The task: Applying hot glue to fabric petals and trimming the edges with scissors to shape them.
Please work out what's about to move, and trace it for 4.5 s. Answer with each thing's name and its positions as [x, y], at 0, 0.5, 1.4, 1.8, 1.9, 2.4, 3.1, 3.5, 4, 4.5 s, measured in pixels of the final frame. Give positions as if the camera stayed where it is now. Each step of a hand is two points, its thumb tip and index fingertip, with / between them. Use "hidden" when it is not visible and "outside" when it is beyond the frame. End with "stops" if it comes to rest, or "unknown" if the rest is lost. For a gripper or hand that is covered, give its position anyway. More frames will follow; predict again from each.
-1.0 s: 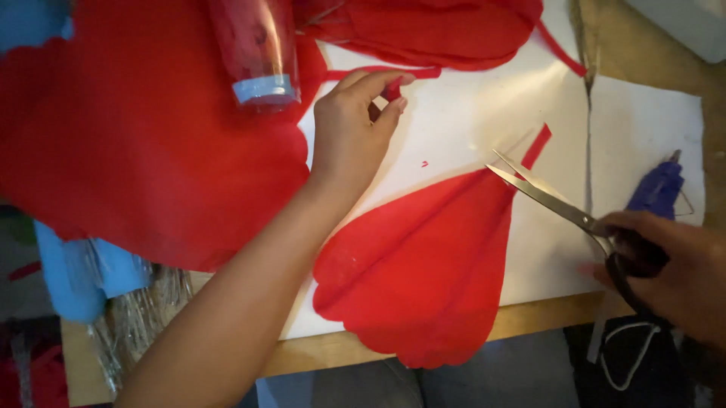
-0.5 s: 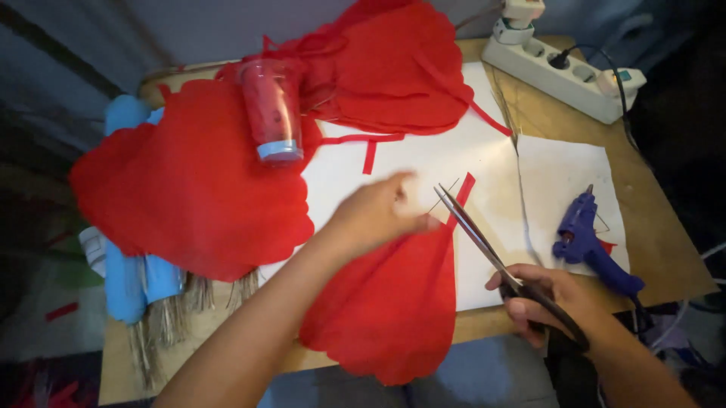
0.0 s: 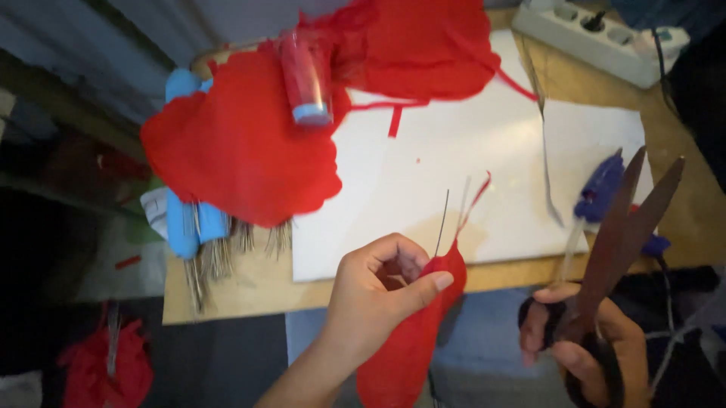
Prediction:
red scalloped fabric petal with wires: [413, 334] [480, 373] [464, 371] [471, 353] [478, 372] [484, 385] [497, 390] [490, 385] [485, 376] [488, 385]
black-handled scissors: [588, 304] [574, 379] [578, 338] [619, 382] [688, 369] outside outside outside outside outside
left hand: [447, 276]/[427, 275] [523, 382]/[492, 344] [504, 347]/[489, 321] [488, 343]/[492, 332] [487, 363]/[499, 359] outside outside/[507, 404] [516, 400]/[503, 389] [509, 387]/[498, 380] [501, 391]/[530, 360]
right hand: [565, 333]/[538, 293] [506, 381]/[539, 344] [527, 360]/[539, 323] outside/[590, 364] [635, 393]/[627, 345] outside outside outside outside outside

